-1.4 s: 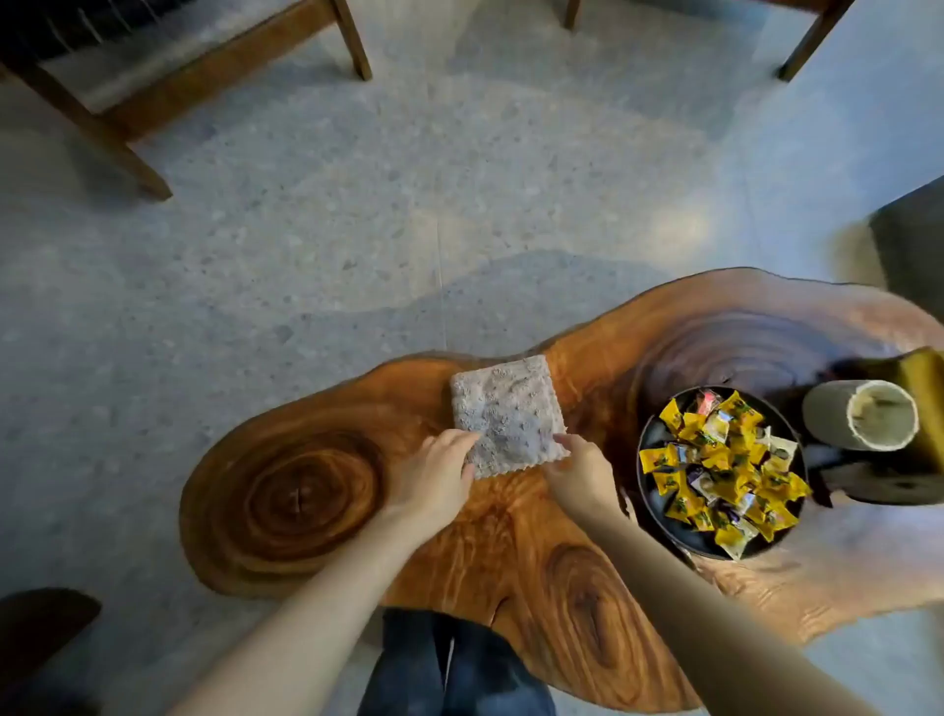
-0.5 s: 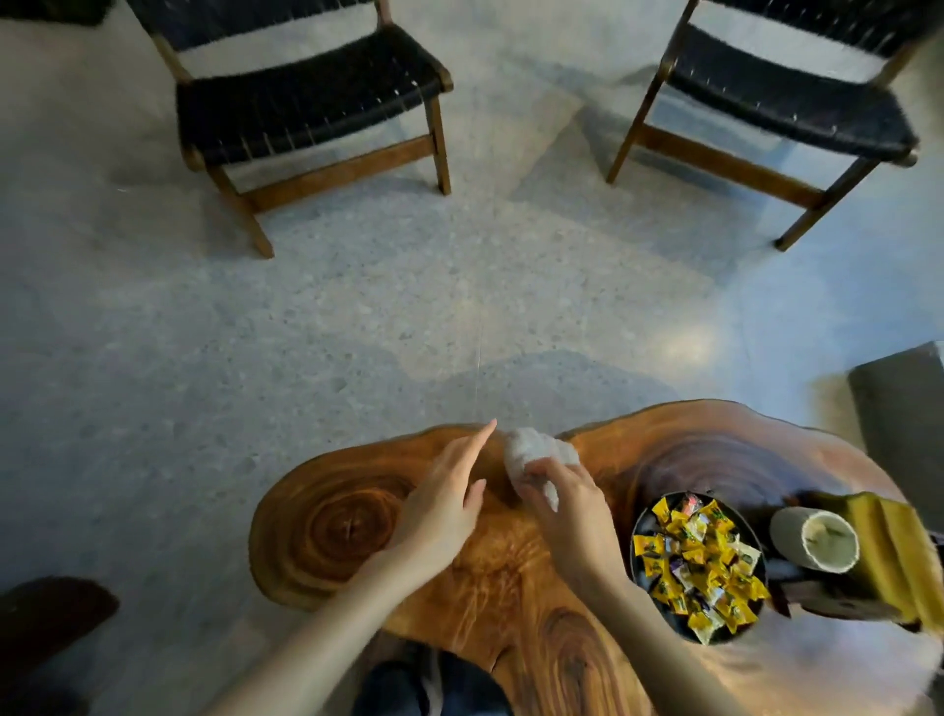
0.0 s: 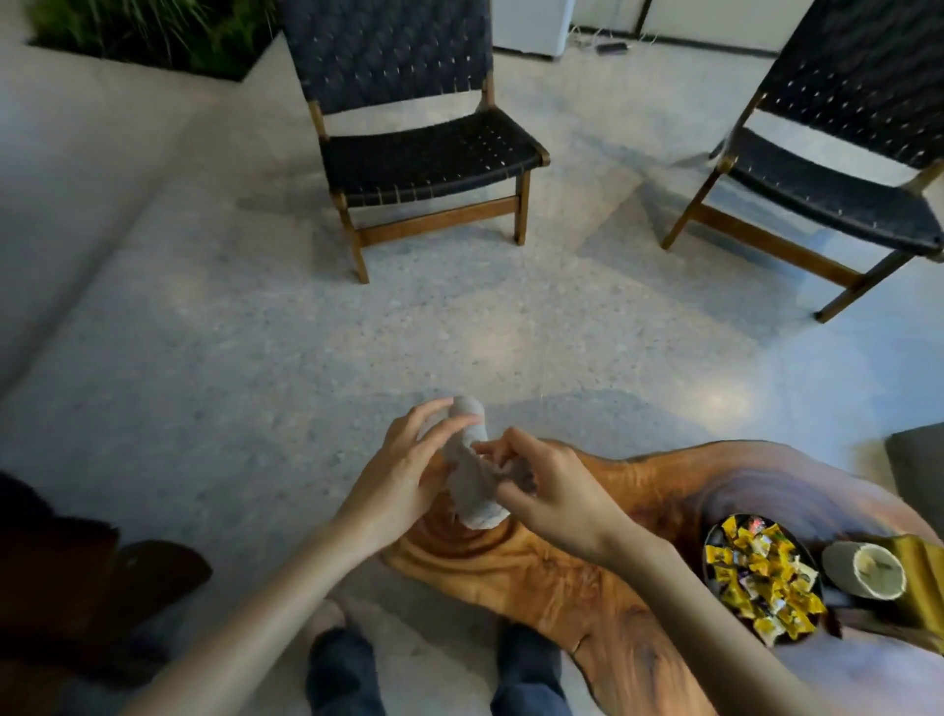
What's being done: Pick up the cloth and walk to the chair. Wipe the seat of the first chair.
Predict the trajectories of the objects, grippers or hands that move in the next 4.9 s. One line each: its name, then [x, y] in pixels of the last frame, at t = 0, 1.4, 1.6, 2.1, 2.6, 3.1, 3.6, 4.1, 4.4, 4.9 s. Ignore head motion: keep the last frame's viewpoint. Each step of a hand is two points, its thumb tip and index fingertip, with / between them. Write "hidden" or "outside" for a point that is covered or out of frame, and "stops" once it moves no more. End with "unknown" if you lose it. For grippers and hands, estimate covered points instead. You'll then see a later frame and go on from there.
gray textured cloth: [475, 465] [473, 129] [561, 107] [793, 57] [903, 76] [892, 47] [828, 105] [778, 166] [773, 170] [786, 170]
left hand: [453, 462]/[481, 419] [437, 106]/[439, 107] [527, 74]/[527, 80] [772, 22]/[761, 32] [867, 58]/[838, 69] [851, 30]/[849, 34] [790, 106]/[787, 114] [762, 138]/[751, 134] [756, 139]/[753, 127] [764, 146]/[762, 132]
right hand: [489, 478]/[489, 472] [540, 131]/[542, 130] [629, 106]/[632, 103] [857, 83]/[861, 80] outside outside [871, 140]/[874, 134] [820, 170]/[821, 171] [813, 178]/[824, 187] [834, 147]/[835, 154]

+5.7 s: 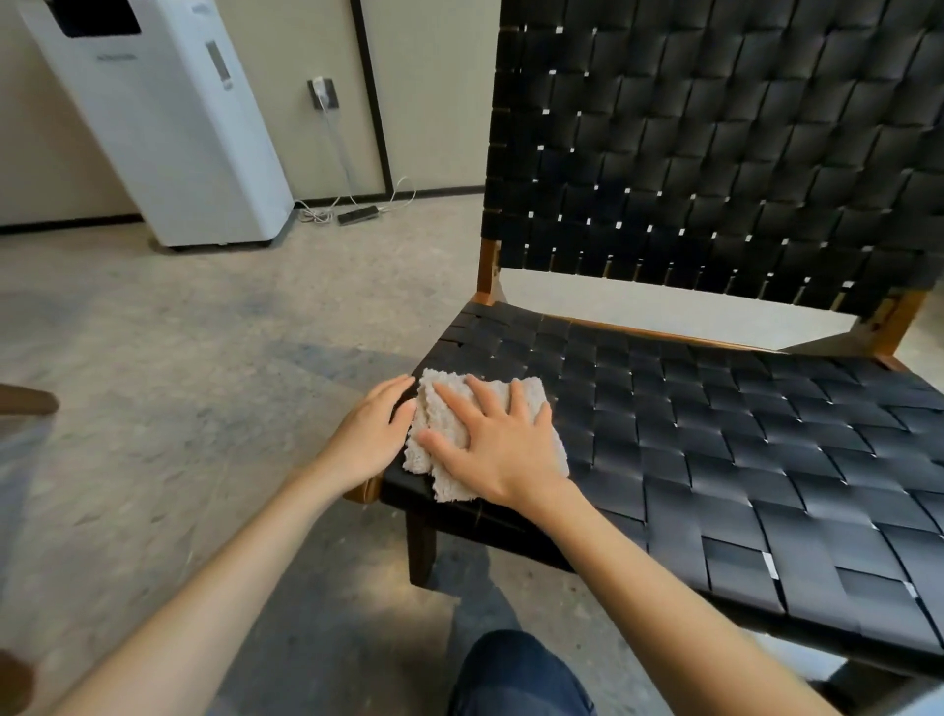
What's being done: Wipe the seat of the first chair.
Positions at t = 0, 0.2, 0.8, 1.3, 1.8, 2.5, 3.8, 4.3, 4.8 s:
gray textured cloth: [482, 431] [484, 423] [502, 336] [498, 310] [491, 318] [444, 434] [528, 339] [525, 318] [572, 329]
left hand: [412, 397]/[415, 367] [415, 385]/[421, 359] [453, 340]/[445, 320] [457, 333]/[445, 314] [450, 334]/[440, 328] [366, 421]/[382, 405] [481, 342]/[479, 319] stops
right hand: [424, 426]/[438, 380] [441, 408]/[446, 370] [476, 316]/[483, 299] [473, 288]/[479, 279] [467, 302]/[471, 293] [402, 415]/[405, 384] [507, 315]/[508, 307] [484, 306]/[493, 290] [542, 310]/[557, 307]

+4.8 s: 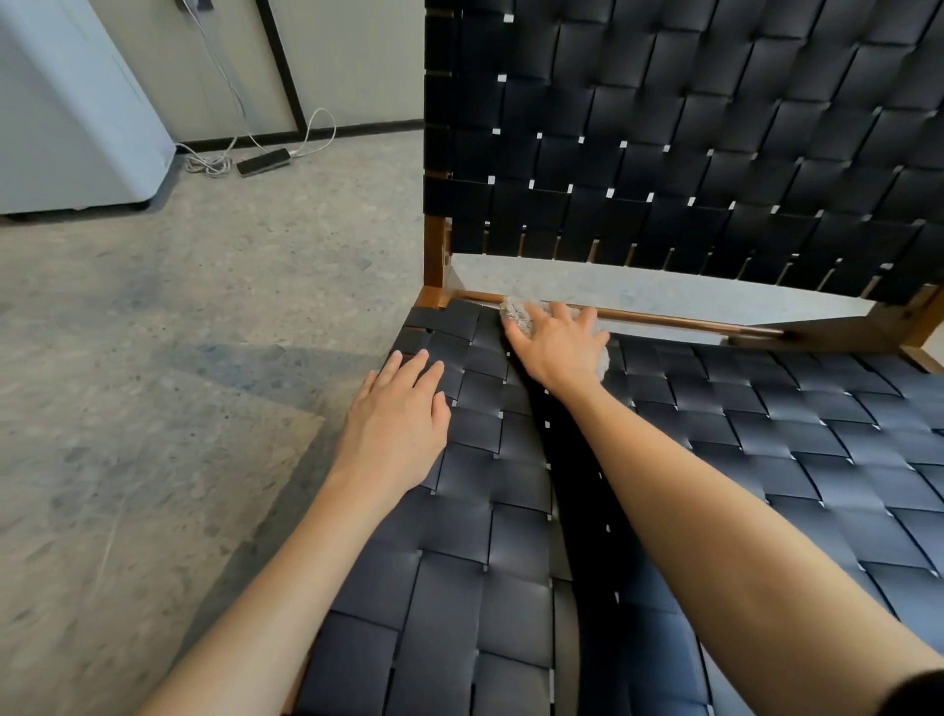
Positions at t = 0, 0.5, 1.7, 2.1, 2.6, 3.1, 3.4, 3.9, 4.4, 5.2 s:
gray textured cloth: [553, 337] [549, 453] [632, 496] [601, 371] [633, 346] [660, 425] [714, 559] [632, 703] [357, 637] [374, 570]
left hand: [440, 384]/[438, 346] [440, 429]/[432, 381] [496, 506]/[509, 447] [554, 437]/[547, 390] [573, 433]/[554, 377] [569, 443]/[553, 392] [563, 506]/[559, 447] [351, 603]/[362, 509] outside/[270, 585] outside/[265, 598]
right hand: [514, 315]/[530, 304] [497, 444]/[506, 435] [572, 480]/[576, 440] [560, 360]/[566, 336] [596, 330]/[611, 313] [618, 419]/[617, 391] [659, 554]/[648, 504] outside/[542, 600] [267, 662]/[267, 576] [278, 563]/[300, 502]

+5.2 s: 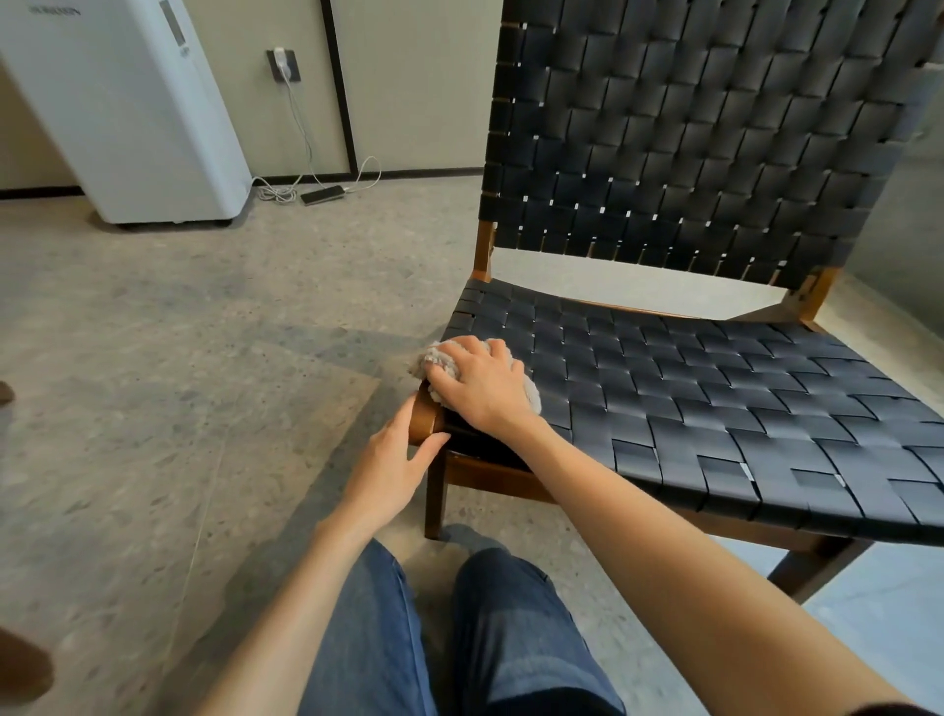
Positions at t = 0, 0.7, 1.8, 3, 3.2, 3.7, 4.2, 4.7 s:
gray textured cloth: [475, 378] [675, 438] [597, 377] [638, 365] [645, 366] [575, 334] [494, 298] [589, 320]
left hand: [446, 429]/[424, 379] [444, 429]/[438, 383] [471, 398]/[452, 356] [503, 378]/[483, 338] [508, 368]/[492, 336] [508, 352]/[503, 327] [503, 341]/[492, 314] [511, 322]/[502, 299]
right hand: [432, 360]/[433, 346] [641, 427]/[648, 410] [570, 370]/[575, 357] [614, 360]/[623, 351] [621, 360]/[630, 348] [550, 323]/[552, 314] [471, 290]/[471, 279] [568, 313]/[573, 306]

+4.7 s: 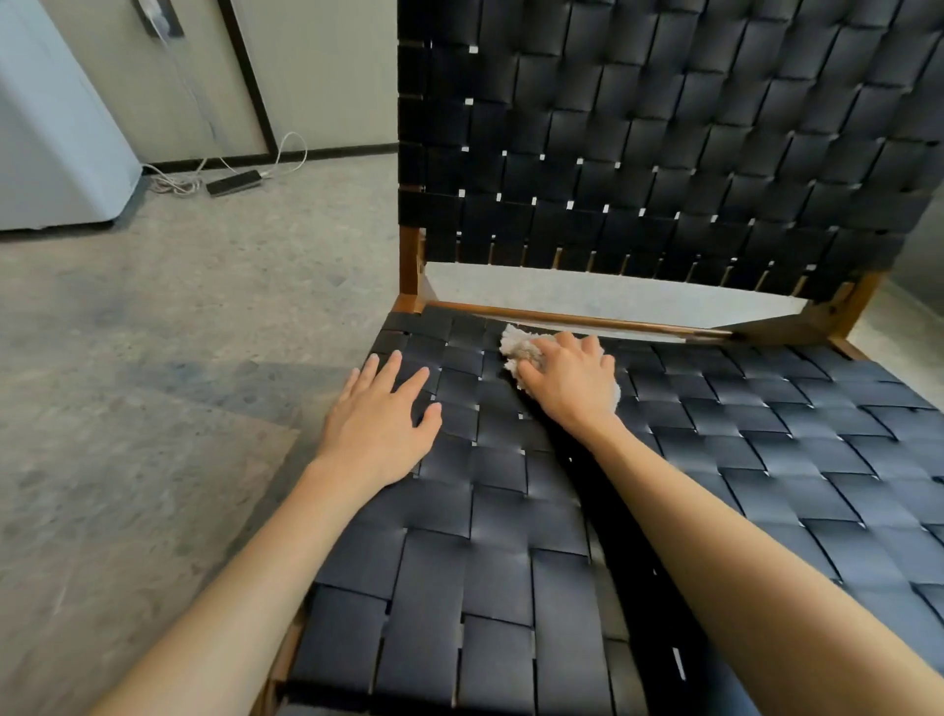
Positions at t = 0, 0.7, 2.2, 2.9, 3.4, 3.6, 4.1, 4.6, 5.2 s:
gray textured cloth: [556, 366] [531, 333] [661, 498] outside [872, 618] [825, 562] outside [753, 505] [941, 473]
left hand: [439, 395]/[426, 353] [444, 381]/[435, 340] [529, 499]/[497, 432] [717, 607]/[663, 515] [695, 547]/[680, 491] [684, 542]/[677, 488] [690, 524]/[681, 471] [648, 472]/[647, 430] [655, 436]/[646, 398]
right hand: [526, 359]/[533, 343] [503, 323]/[503, 307] [618, 501]/[615, 461] outside [822, 610]/[792, 564] [778, 554]/[760, 513] outside [694, 492]/[690, 467] [871, 441]/[879, 433]

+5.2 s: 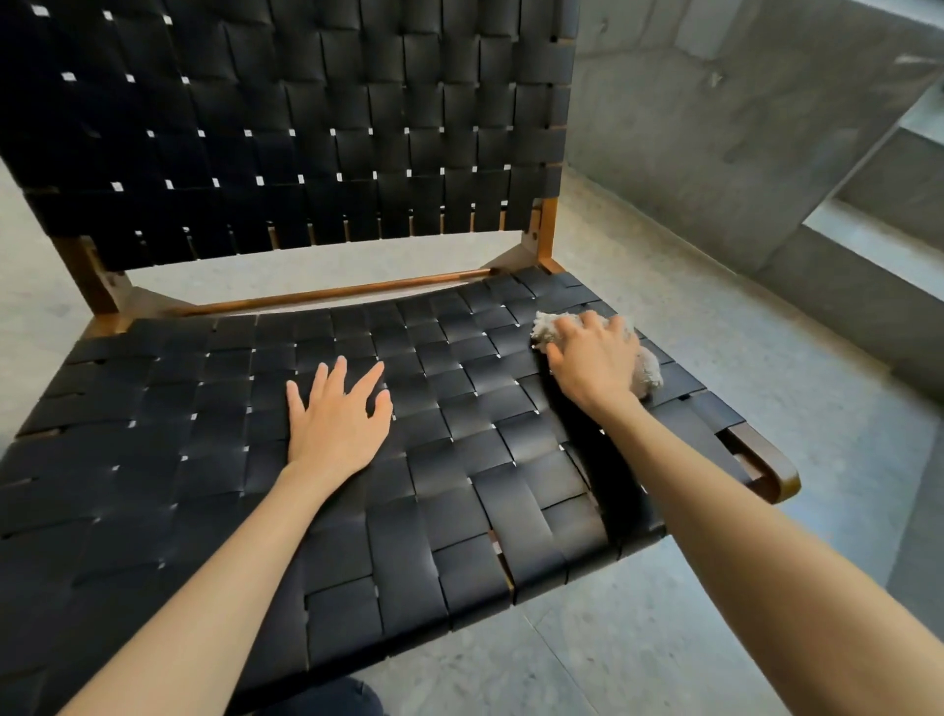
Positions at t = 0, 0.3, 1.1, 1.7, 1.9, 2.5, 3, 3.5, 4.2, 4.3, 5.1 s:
gray textured cloth: [596, 351] [435, 386] [571, 309] [435, 309] [507, 291] [519, 285] [607, 373] [669, 380] [513, 284] [517, 286] [613, 477]
left hand: [383, 391]/[377, 358] [365, 388]/[364, 355] [372, 362]/[367, 332] [357, 361]/[347, 330] [358, 362]/[348, 330] [356, 363]/[346, 329] [368, 370]/[372, 347] [426, 390]/[417, 356] [417, 364]/[417, 327] [417, 363]/[417, 329] [395, 399]/[395, 368]
right hand: [550, 342]/[561, 332] [392, 381]/[394, 367] [537, 306]/[537, 290] [399, 307]/[402, 291] [477, 288]/[485, 280] [490, 285]/[487, 274] [572, 388]/[557, 365] [626, 372]/[617, 347] [476, 277]/[476, 268] [478, 283]/[473, 274] [555, 498]/[529, 467]

